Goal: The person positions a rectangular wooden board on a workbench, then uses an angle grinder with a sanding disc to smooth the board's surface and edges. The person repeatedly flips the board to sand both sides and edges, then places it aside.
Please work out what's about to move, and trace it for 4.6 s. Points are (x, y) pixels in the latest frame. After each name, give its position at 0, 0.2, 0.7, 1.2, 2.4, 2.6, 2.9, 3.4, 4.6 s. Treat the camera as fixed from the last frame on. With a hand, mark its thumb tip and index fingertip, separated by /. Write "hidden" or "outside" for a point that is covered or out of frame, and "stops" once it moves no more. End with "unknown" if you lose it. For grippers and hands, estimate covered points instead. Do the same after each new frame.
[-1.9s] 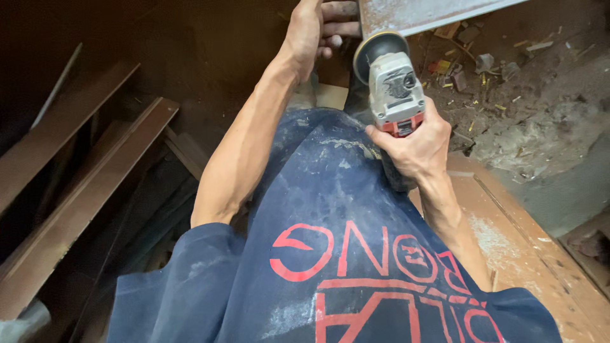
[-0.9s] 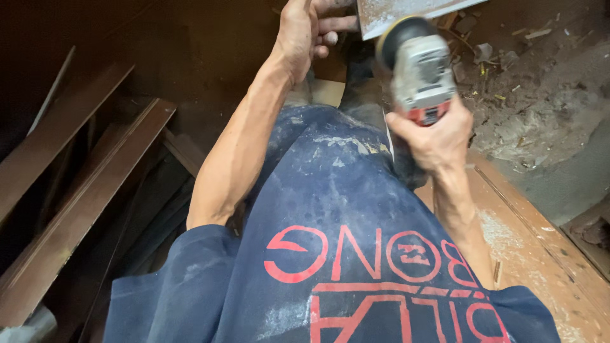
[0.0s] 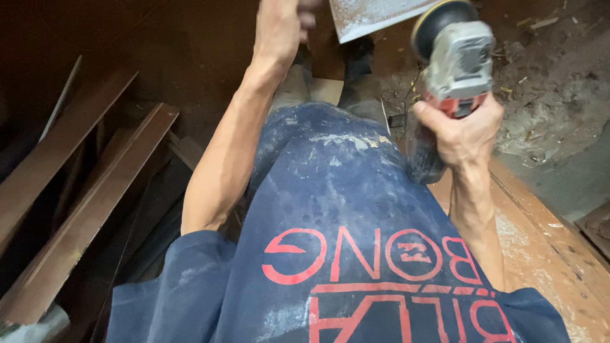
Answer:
grey and red angle grinder: (454, 72) (390, 92) (402, 87) (391, 87) (529, 36) (579, 23) (567, 19) (592, 11) (522, 32)
grey rectangular wooden board: (376, 13) (376, 13) (376, 13) (374, 10) outside outside outside outside outside
right hand: (419, 105)/(439, 86) (368, 128)/(401, 96) (370, 121)/(403, 93) (366, 121)/(397, 96) (492, 74)/(521, 45) (541, 56)/(562, 34) (532, 61)/(557, 34) (551, 51)/(573, 30) (497, 74)/(526, 41)

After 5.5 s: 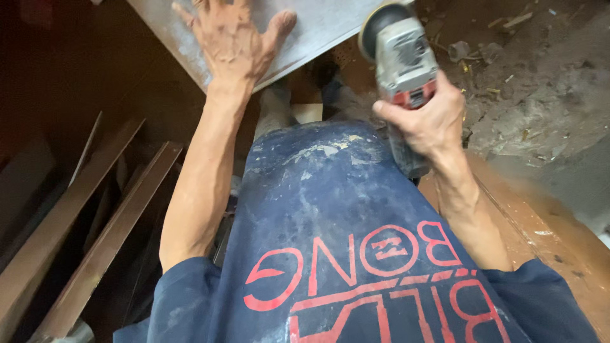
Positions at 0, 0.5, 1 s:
grey and red angle grinder: (405, 67) (365, 89) (402, 77)
grey rectangular wooden board: (267, 27) (268, 34) (269, 42)
right hand: (379, 104)/(409, 75) (345, 125)/(378, 90) (376, 114)/(402, 90)

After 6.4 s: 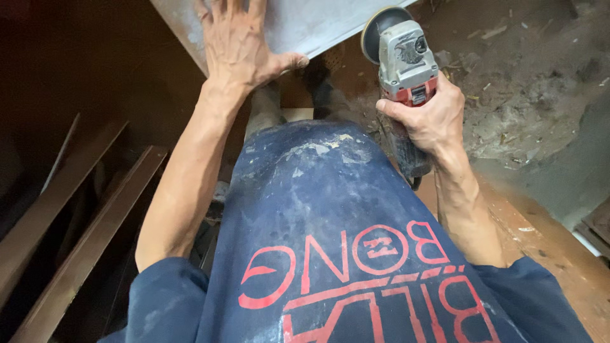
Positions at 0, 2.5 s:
grey and red angle grinder: (407, 69) (381, 87)
right hand: (378, 105)/(403, 78) (361, 124)/(387, 96)

